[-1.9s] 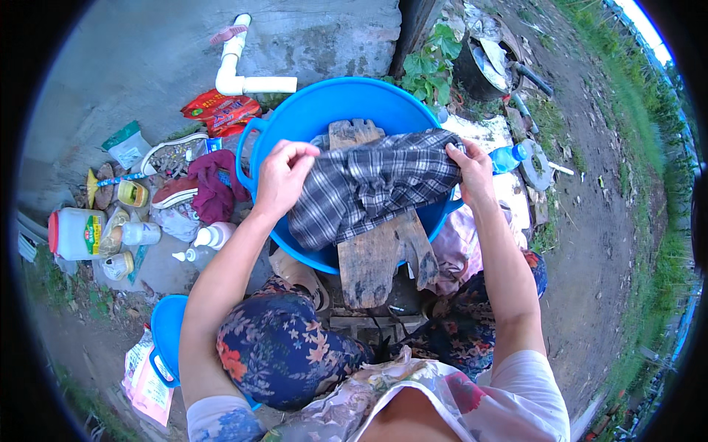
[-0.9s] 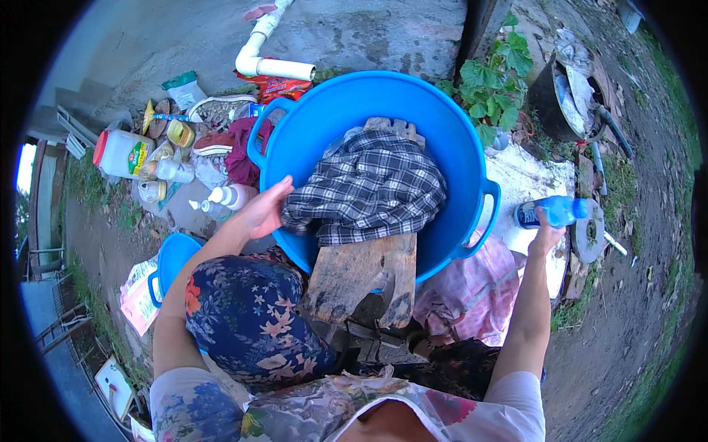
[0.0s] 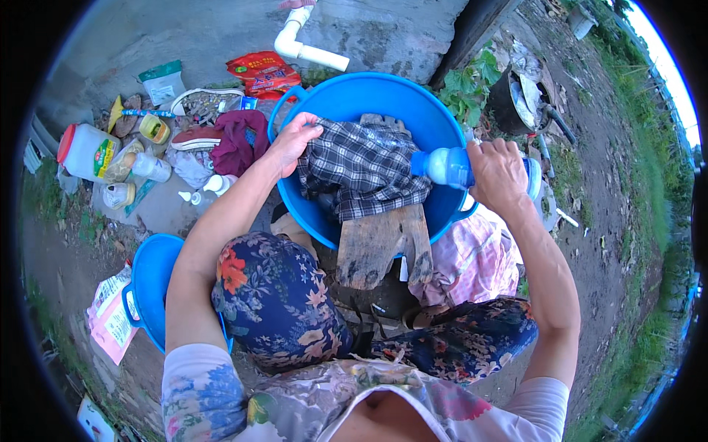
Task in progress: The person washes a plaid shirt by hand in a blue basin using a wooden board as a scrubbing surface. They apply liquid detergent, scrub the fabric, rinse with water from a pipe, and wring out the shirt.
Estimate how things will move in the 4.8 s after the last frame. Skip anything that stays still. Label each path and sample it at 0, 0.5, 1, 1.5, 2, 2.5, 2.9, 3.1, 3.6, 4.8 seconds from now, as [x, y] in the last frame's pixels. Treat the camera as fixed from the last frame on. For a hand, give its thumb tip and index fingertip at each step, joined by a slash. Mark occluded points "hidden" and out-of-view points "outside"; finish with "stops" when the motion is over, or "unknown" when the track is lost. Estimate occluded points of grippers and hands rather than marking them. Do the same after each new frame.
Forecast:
dark plaid shirt: [363, 166] [364, 168] [370, 172] [370, 174] [382, 173] [382, 173] [382, 173] [382, 173] [382, 173] [389, 167]
blue detergent bottle: [456, 167] [460, 183] [469, 194] [517, 181] [510, 190] stops
left hand: [321, 128]/[321, 124] [321, 128]/[323, 127] [319, 128]/[323, 124] [314, 152]/[302, 138] [330, 195]/[344, 140] [329, 190]/[334, 147] [328, 188]/[333, 147] [326, 186]/[330, 146] [332, 193]/[335, 143] [366, 211]/[359, 182]
right hand: [478, 182]/[475, 159] [481, 198]/[480, 173] [477, 222]/[486, 180] [504, 185]/[520, 181] [521, 199]/[521, 193] [241, 411]/[195, 394] [241, 405]/[200, 383] [258, 399]/[215, 379] [281, 393]/[239, 375] [429, 140]/[439, 142]

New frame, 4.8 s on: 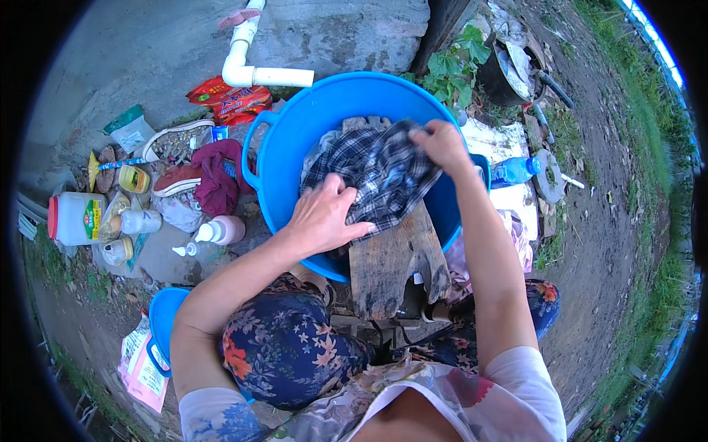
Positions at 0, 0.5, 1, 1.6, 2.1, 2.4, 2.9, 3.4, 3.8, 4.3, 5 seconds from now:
dark plaid shirt: [374, 177] [357, 181] [360, 184] [369, 209] [369, 203] [365, 212] [361, 210] [353, 214] [355, 237] stops
white garment with pink print: [316, 155] [316, 155] [316, 155] [316, 155] [316, 155] [311, 172] [314, 172] [309, 168] [369, 132] [384, 142] [387, 163]
left hand: [360, 230]/[346, 199] [373, 223]/[349, 177] [341, 212]/[335, 181] [390, 249]/[369, 196] [386, 243]/[365, 192] [316, 156]/[312, 154] [320, 191]/[319, 183] [295, 139]/[302, 138] [344, 76]/[360, 67] [371, 99]/[376, 104] [397, 158]/[390, 145]
right hand: [411, 135]/[423, 133] [364, 136]/[376, 132] [365, 123]/[379, 126] [370, 160]/[382, 153] [377, 148]/[387, 146] [386, 142]/[396, 142] [382, 141]/[392, 142] [370, 147]/[378, 141] [365, 155]/[348, 118] [418, 122]/[406, 111] [406, 118]/[390, 118]

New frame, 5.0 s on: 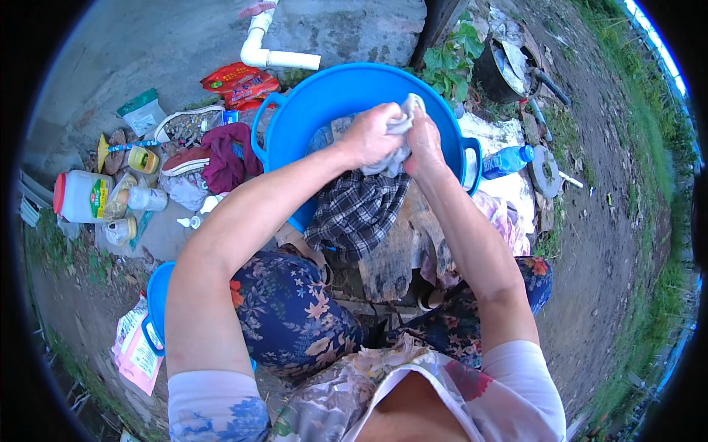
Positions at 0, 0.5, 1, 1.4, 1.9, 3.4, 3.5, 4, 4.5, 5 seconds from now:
dark plaid shirt: [358, 212] [366, 201] [369, 196] [377, 193] [374, 187] [366, 215] [362, 211] [360, 207] [381, 195] [381, 189]
white garment with pink print: [393, 141] [346, 150] [314, 157] stops
left hand: [403, 136]/[396, 124] [357, 159]/[348, 115] [382, 208]/[349, 163] [386, 212]/[360, 164] [369, 197]/[342, 145] [462, 196]/[504, 107] [462, 198]/[505, 106] [423, 203]/[429, 104] [379, 218]/[358, 158] [367, 209]/[358, 167]
right hand: [413, 102]/[398, 102] [379, 146]/[398, 130] [384, 158]/[393, 140] [377, 136]/[388, 126] [381, 121]/[391, 120] [367, 157]/[380, 146] [367, 151]/[379, 141] [377, 143]/[390, 134] [378, 134]/[390, 131] [380, 131]/[393, 128]

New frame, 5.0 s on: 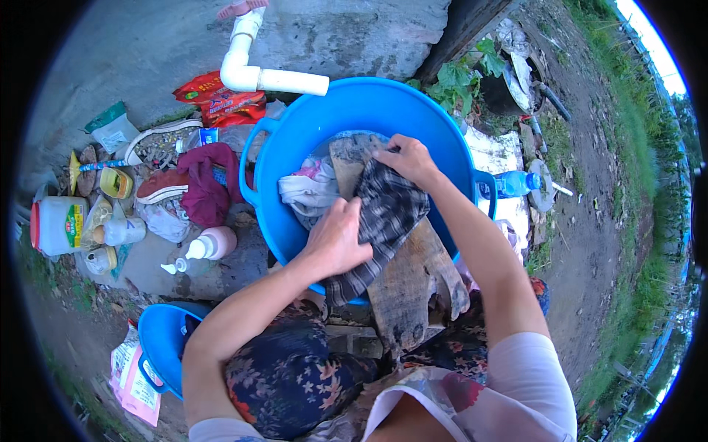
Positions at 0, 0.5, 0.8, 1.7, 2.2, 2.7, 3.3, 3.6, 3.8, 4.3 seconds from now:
dark plaid shirt: [378, 219] [379, 241] [381, 240] [379, 238] [379, 234] [382, 233] [361, 260] [378, 235] [356, 262] [363, 262]
left hand: [369, 251]/[355, 202] [379, 274]/[354, 209] [381, 278]/[359, 210] [383, 260]/[361, 204] [383, 260]/[361, 205] [379, 258]/[361, 205] [371, 259]/[353, 207] [379, 257]/[361, 203] [373, 261]/[356, 209] [370, 261]/[356, 209]
right hand: [378, 158]/[391, 152] [375, 190]/[383, 179] [365, 167]/[373, 164] [360, 165]/[368, 159] [364, 156]/[375, 149] [366, 160]/[377, 153] [361, 224]/[366, 207] [367, 158]/[377, 158] [360, 227]/[367, 213] [355, 214]/[360, 202]

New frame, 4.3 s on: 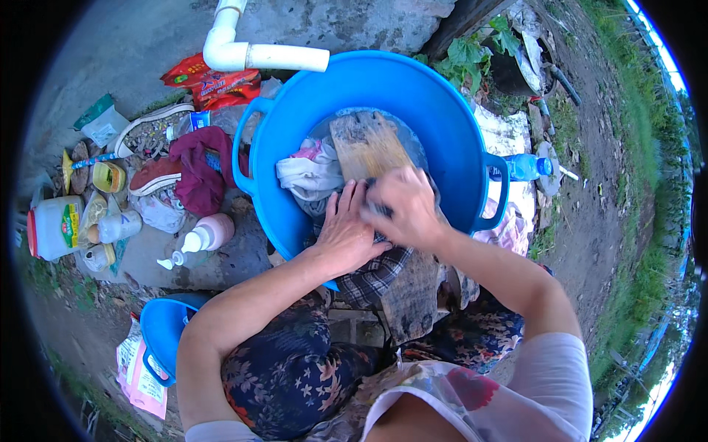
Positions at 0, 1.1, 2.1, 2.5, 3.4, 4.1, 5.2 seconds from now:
dark plaid shirt: [374, 249] [393, 213] [388, 217] [389, 202] [370, 196] [378, 191] [373, 180]
left hand: [382, 246]/[368, 191] [389, 242]/[376, 183] [387, 239]/[372, 184] [392, 219]/[369, 177] [291, 134]/[301, 114] [340, 153]/[335, 150] [292, 154]/[295, 141]
right hand: [368, 197]/[374, 184] [384, 124]/[395, 125] [386, 134]/[389, 136] [412, 90]/[406, 101] [459, 192]/[458, 186] [410, 206]/[425, 198] outside

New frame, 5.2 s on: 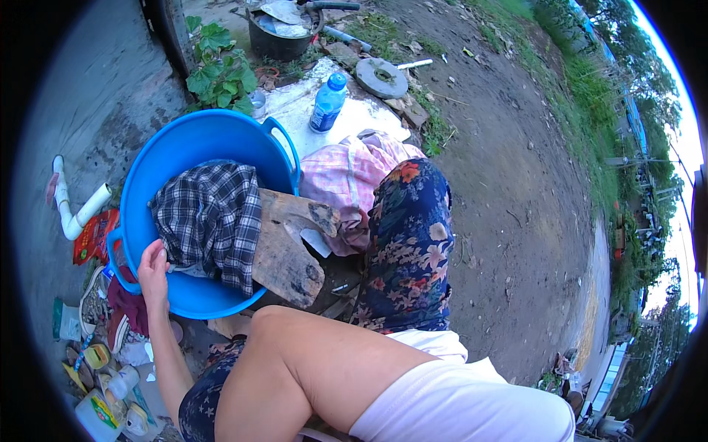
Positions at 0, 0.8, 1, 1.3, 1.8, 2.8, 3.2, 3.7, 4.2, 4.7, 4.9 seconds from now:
dark plaid shirt: [210, 221] [210, 221] [210, 221] [210, 221] [197, 244] [219, 243] [226, 243] [233, 219] [239, 212] [234, 219] [226, 243]
left hand: [161, 250]/[159, 240] [161, 242]/[160, 234] [162, 241]/[161, 232] [184, 232]/[169, 215] [144, 237]/[154, 229] [268, 241]/[228, 216] [264, 239]/[219, 218] [254, 234]/[219, 223] [259, 221]/[208, 200] [259, 228]/[218, 215] [264, 240]/[224, 218]
right hand: outside outside outside [219, 417]/[219, 422] [213, 221]/[206, 211] [222, 239]/[218, 226] [218, 230]/[211, 221] [205, 170]/[216, 161] [207, 177]/[214, 164] [205, 185]/[205, 170] [214, 227]/[212, 216]

